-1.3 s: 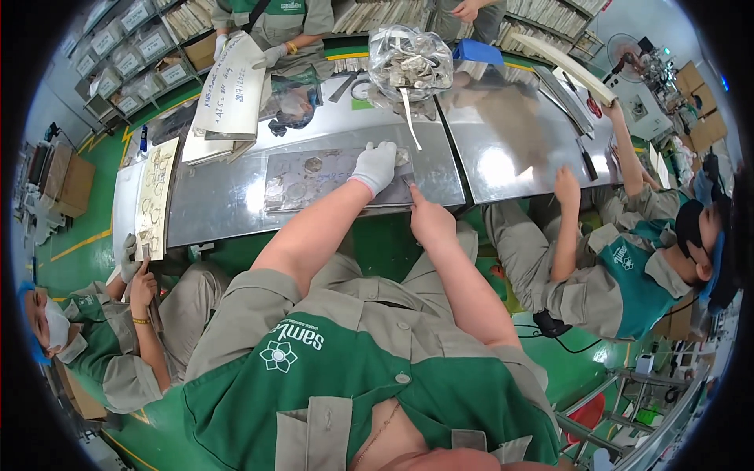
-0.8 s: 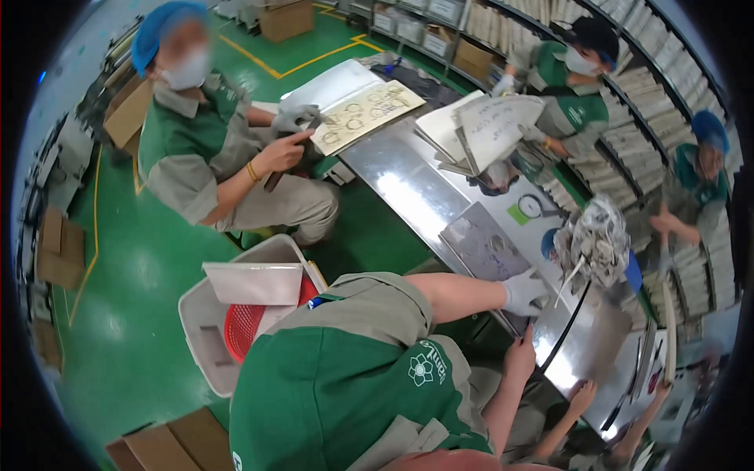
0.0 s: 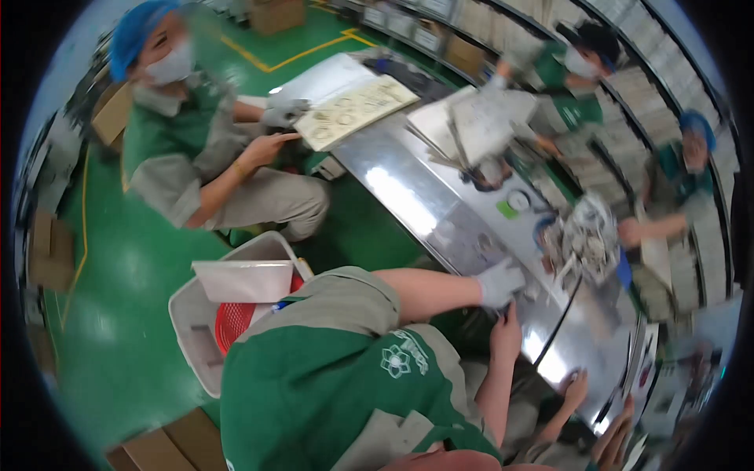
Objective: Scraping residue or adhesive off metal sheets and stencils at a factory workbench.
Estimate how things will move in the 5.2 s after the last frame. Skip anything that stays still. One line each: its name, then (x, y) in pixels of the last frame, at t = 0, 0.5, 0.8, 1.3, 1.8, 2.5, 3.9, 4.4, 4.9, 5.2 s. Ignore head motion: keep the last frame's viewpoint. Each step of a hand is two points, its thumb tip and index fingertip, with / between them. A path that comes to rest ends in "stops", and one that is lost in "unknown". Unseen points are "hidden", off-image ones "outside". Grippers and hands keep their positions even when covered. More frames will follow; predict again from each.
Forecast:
small crumpled grayish wad: (529, 290) (529, 286) (526, 288) (526, 284) (528, 282) (529, 282) (526, 276) stops
left hand: (509, 297)/(516, 286) (518, 296)/(528, 272) (519, 298)/(522, 289) (520, 284)/(521, 277) (530, 278)/(537, 261) (528, 284)/(528, 275) (519, 279)/(518, 270) (523, 266)/(521, 260) (533, 260)/(535, 240) (526, 289)/(527, 273)
right hand: (500, 315)/(512, 300) (511, 331)/(524, 318) (503, 329)/(516, 316) (499, 328)/(512, 314) stops

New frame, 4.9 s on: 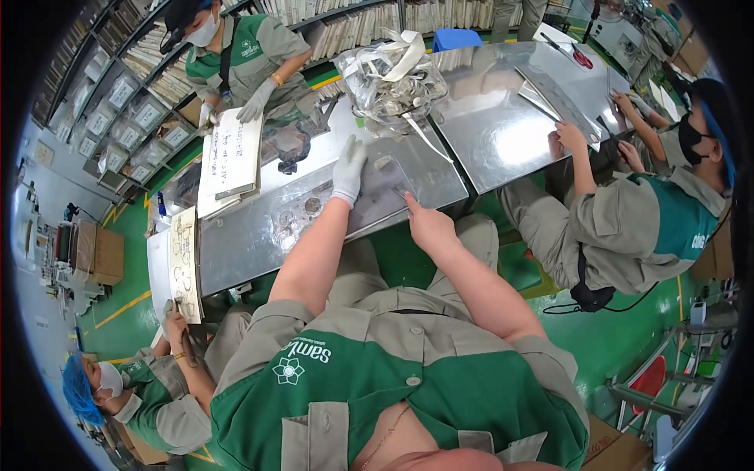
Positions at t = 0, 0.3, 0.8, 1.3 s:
left hand: (368, 150)/(355, 136) (396, 169)/(385, 158) (388, 154)/(380, 157) (376, 150)/(372, 152)

